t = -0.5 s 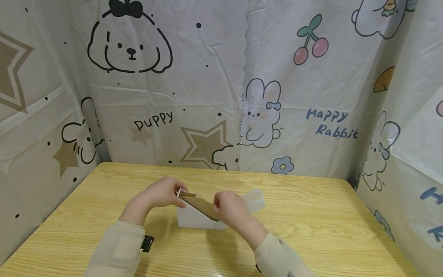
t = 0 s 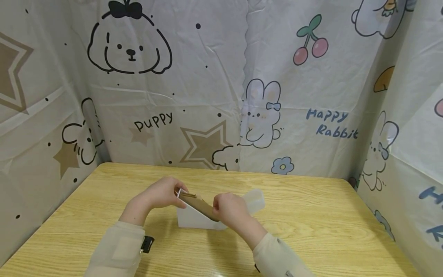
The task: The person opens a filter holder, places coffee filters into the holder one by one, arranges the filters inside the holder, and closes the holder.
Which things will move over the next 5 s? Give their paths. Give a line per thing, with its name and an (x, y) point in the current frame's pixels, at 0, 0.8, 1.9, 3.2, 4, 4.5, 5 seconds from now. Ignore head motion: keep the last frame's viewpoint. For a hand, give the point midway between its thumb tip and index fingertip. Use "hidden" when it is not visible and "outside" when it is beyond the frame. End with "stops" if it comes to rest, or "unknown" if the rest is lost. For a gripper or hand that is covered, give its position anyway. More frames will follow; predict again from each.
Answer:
white filter holder with translucent hinged lid: (199, 216) (201, 216) (209, 216) (216, 213) stops
stack of brown paper coffee filters: (199, 205) (201, 206) (206, 204) (213, 201) (207, 197) (205, 194) hidden
left hand: (185, 198) (185, 198) (194, 199) (203, 201) stops
right hand: (212, 207) (248, 199) (228, 192) (225, 198) (223, 202) (223, 205) (223, 207)

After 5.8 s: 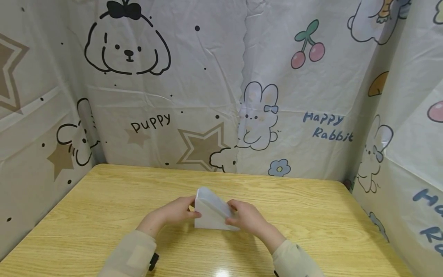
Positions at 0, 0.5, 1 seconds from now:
white filter holder with translucent hinged lid: (214, 212) (218, 211) (225, 210)
left hand: (200, 207) (204, 206) (210, 206)
right hand: (221, 211) (225, 210) (231, 209)

